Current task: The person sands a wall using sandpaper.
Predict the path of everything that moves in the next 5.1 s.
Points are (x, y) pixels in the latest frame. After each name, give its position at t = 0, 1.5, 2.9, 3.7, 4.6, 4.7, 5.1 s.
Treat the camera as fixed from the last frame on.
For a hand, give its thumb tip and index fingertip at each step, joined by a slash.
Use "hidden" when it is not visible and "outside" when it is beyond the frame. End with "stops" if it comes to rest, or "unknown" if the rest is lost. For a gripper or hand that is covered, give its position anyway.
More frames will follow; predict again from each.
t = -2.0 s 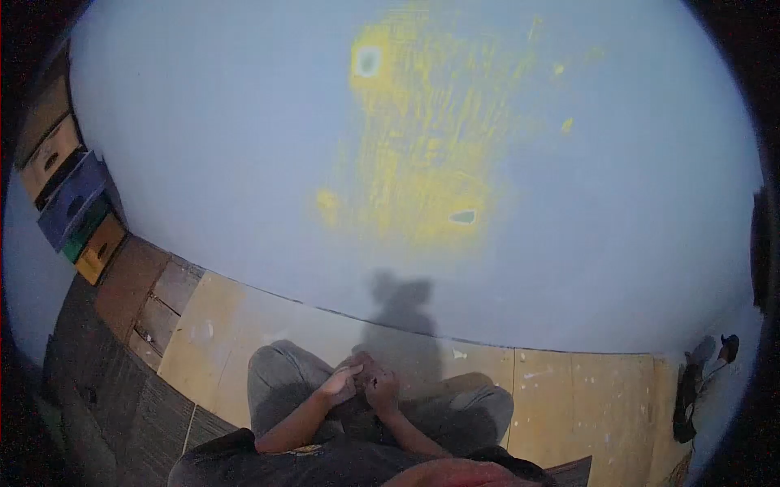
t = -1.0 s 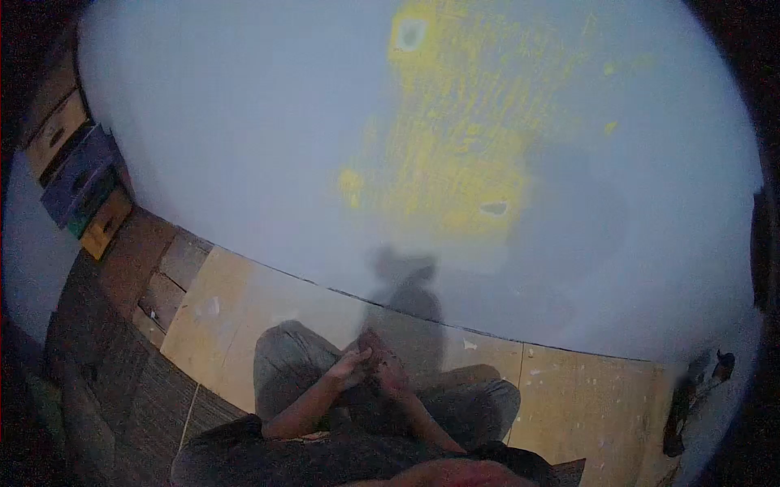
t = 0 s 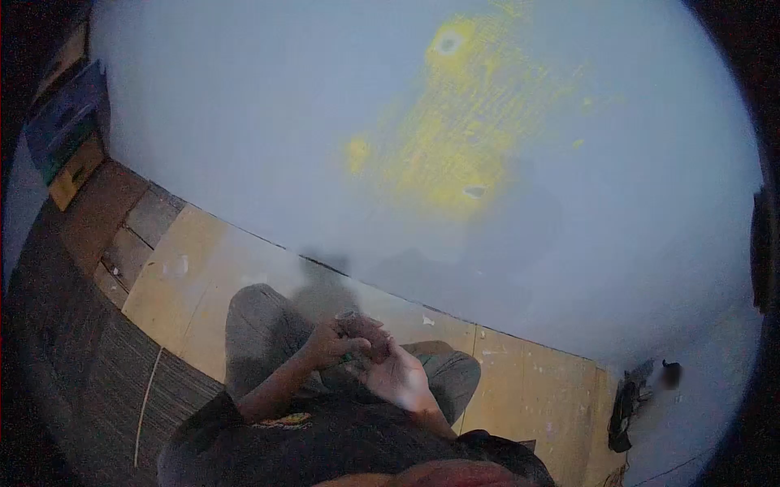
folded reddish-brown sandpaper: (361, 330) (415, 120) (476, 43) (470, 44) (483, 28) (389, 131) (396, 120)
left hand: (369, 344)/(376, 323) (341, 294)/(338, 290) (345, 314)/(341, 307) (344, 311)/(337, 302) (349, 317)/(342, 313) stops
right hand: (394, 337)/(372, 327) (427, 139)/(407, 116) (457, 88)/(450, 63) (470, 80)/(466, 58) (480, 57)/(486, 38) (411, 140)/(393, 119) (413, 135)/(400, 115)

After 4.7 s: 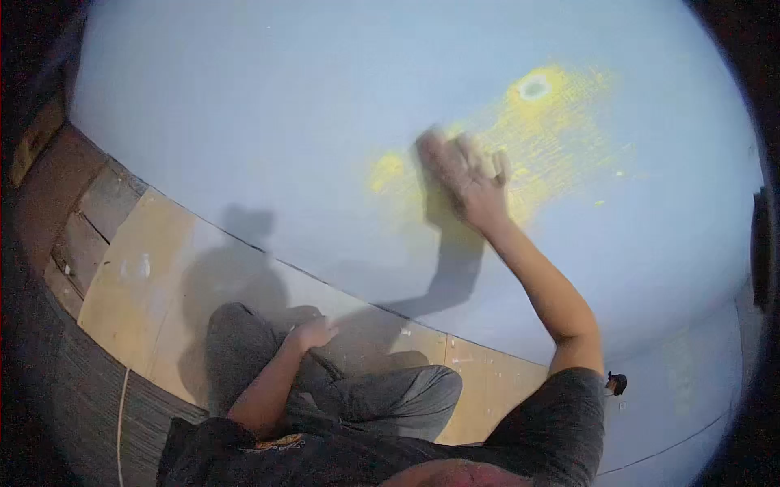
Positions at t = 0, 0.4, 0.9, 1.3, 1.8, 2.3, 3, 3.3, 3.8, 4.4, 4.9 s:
folded reddish-brown sandpaper: (440, 155) (452, 145) (433, 166) (408, 179) (353, 332) (361, 323) (354, 331) (367, 327) (385, 334) (384, 334) (393, 341)
left hand: (330, 335)/(326, 324) (337, 335)/(329, 324) (336, 341)/(329, 331) (334, 340)/(325, 331) (329, 338)/(320, 331) (353, 329)/(346, 318) (350, 325)/(347, 316) (355, 326)/(349, 324) (523, 282)/(545, 272) (463, 191)/(466, 151) (555, 169)/(582, 160)
right hand: (461, 170)/(451, 144) (467, 166)/(458, 141) (461, 181)/(440, 162) (426, 202)/(415, 175) (357, 344)/(358, 332) (380, 326)/(364, 319) (370, 330)/(354, 324) (381, 329)/(366, 323) (400, 336)/(381, 326) (397, 338)/(380, 327) (410, 339)/(386, 329)

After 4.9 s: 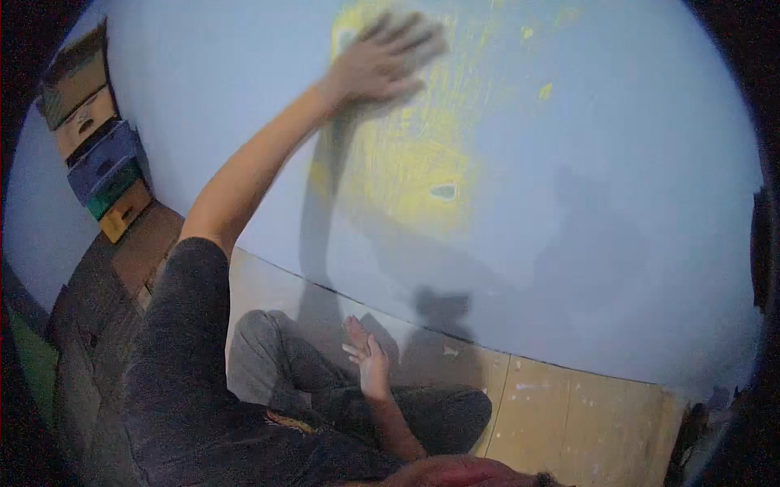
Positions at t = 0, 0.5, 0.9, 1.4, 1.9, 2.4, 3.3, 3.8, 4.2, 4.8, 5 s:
folded reddish-brown sandpaper: (358, 334) (357, 329) (371, 337) (363, 333) (360, 330) (358, 340) (339, 303) (363, 78) (327, 307) (354, 330) (351, 334)
left hand: (421, 77)/(440, 45) (270, 263)/(276, 275) (345, 338)/(353, 332) (349, 330)/(356, 335) (348, 330)/(359, 331) (348, 336)/(355, 334) (326, 313)/(342, 310) (326, 303)/(344, 302) (321, 299)/(335, 297) (344, 324)/(345, 325) (340, 327)/(343, 330)
right hand: (375, 332)/(357, 322) (375, 337)/(362, 332) (375, 336)/(380, 341) (362, 326)/(364, 327) (358, 333)/(363, 333) (364, 352)/(354, 336) (345, 323)/(332, 299) (380, 101)/(352, 74) (316, 319)/(320, 301) (358, 328)/(355, 328) (351, 342)/(349, 337)

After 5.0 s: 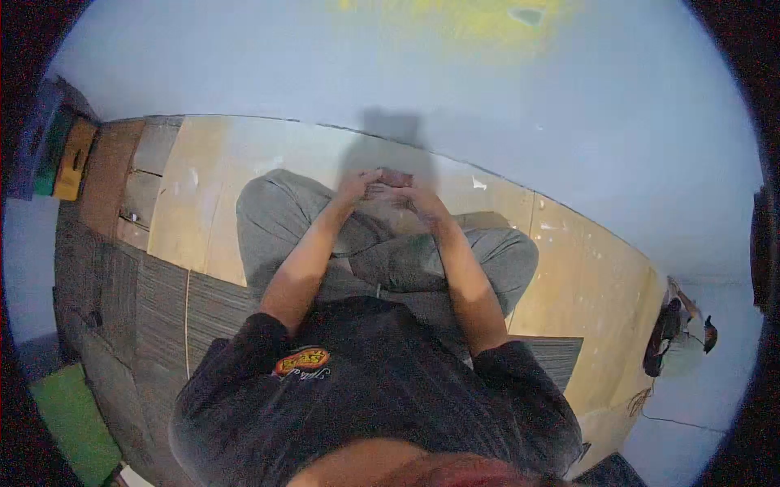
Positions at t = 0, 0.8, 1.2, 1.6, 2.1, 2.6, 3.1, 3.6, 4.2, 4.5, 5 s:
folded reddish-brown sandpaper: (394, 179) (393, 183) (394, 179) (395, 178) (392, 182) (387, 184) (389, 175) (395, 179) (415, 190) (409, 213) (420, 215)
left hand: (383, 173)/(382, 176) (393, 190)/(398, 174) (394, 183)/(395, 171) (397, 180)/(399, 168) (393, 177)/(391, 178) (392, 181)/(393, 177) (390, 177)/(394, 166) (393, 175)/(397, 167) (402, 200)/(407, 183) (416, 227)/(415, 207) (413, 226)/(406, 213)
right hand: (395, 188)/(389, 182) (399, 191)/(395, 188) (398, 185)/(389, 178) (397, 183)/(392, 180) (395, 189)/(392, 186) (392, 202)/(393, 192) (391, 188)/(387, 186) (399, 185)/(394, 186) (422, 176)/(413, 170) (411, 223)/(404, 211) (408, 230)/(397, 223)

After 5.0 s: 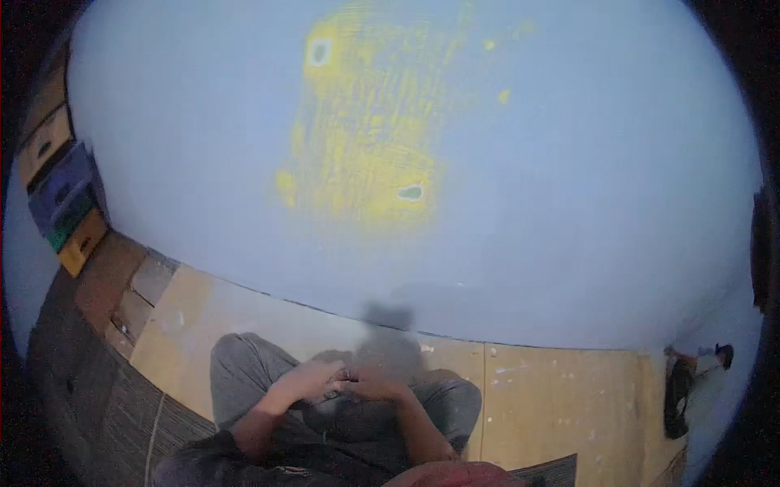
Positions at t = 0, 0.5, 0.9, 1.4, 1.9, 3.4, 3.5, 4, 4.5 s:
folded reddish-brown sandpaper: (350, 375) (343, 370) (300, 189) (338, 71) (317, 132) (333, 88) (330, 118) (325, 135) (326, 106)
left hand: (343, 384)/(339, 373) (346, 376)/(348, 369) (335, 350)/(331, 333) (336, 345)/(334, 345) (330, 347)/(331, 341) (336, 358)/(334, 354) stops
right hand: (337, 385)/(332, 382) (330, 371)/(333, 375) (315, 209)/(288, 183) (354, 110)/(328, 87) (348, 117)/(314, 107) (352, 79)/(342, 82) (347, 118)/(336, 118) (344, 128)/(331, 130) (342, 108)/(334, 104)

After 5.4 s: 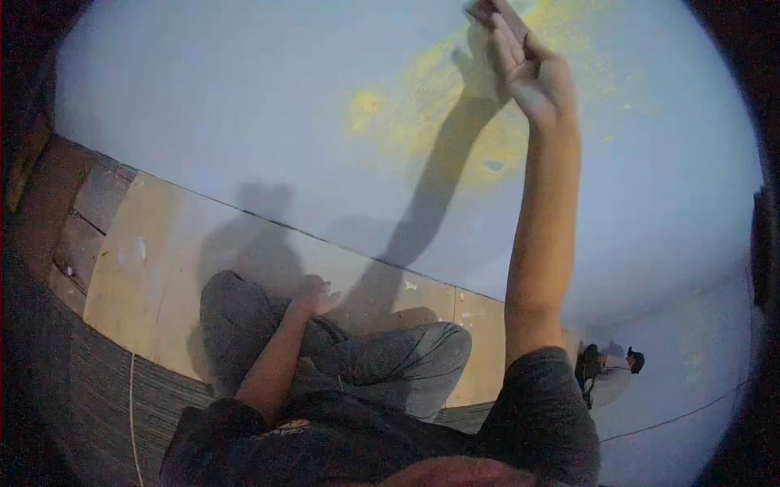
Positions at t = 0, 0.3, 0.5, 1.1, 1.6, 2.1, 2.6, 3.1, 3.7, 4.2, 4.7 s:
folded reddish-brown sandpaper: (498, 17) (372, 190) (358, 280) (347, 297) (358, 295) (352, 298) (344, 290) (355, 298) (496, 73) (488, 77) (503, 56)
left hand: (339, 295)/(327, 287) (339, 298)/(328, 289) (335, 295)/(325, 290) (346, 296)/(339, 291) (343, 288)/(342, 291) (340, 296)/(331, 296) (336, 289)/(338, 287) (348, 290)/(344, 285) (335, 274)/(335, 276) stops
right hand: (524, 45)/(497, 28) (394, 188)/(373, 189) (366, 277)/(367, 282) (351, 296)/(353, 292) (377, 292)/(362, 296) (363, 296)/(348, 300) (357, 289)/(344, 296) (372, 300)/(356, 300) (500, 115)/(493, 79) (491, 108)/(489, 80) (506, 97)/(499, 73)

